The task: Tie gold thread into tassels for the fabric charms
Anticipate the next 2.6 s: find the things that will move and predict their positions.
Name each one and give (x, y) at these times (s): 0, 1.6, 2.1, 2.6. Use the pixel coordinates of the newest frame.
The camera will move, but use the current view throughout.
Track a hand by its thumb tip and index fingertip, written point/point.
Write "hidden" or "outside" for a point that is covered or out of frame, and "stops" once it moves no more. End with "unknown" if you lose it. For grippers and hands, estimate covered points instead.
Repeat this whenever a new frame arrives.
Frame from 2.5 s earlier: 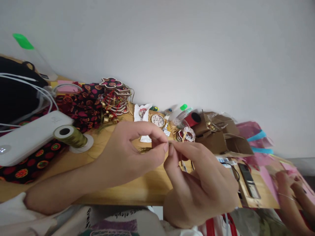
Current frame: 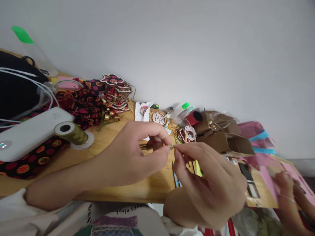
gold thread strand: (172, 147) (172, 145) (171, 145) (181, 133)
left hand: (166, 148)/(171, 155) (168, 146)/(169, 157) (166, 146)/(167, 157) (171, 135)/(176, 145)
right hand: (179, 150)/(174, 151) (167, 149)/(167, 153) unknown

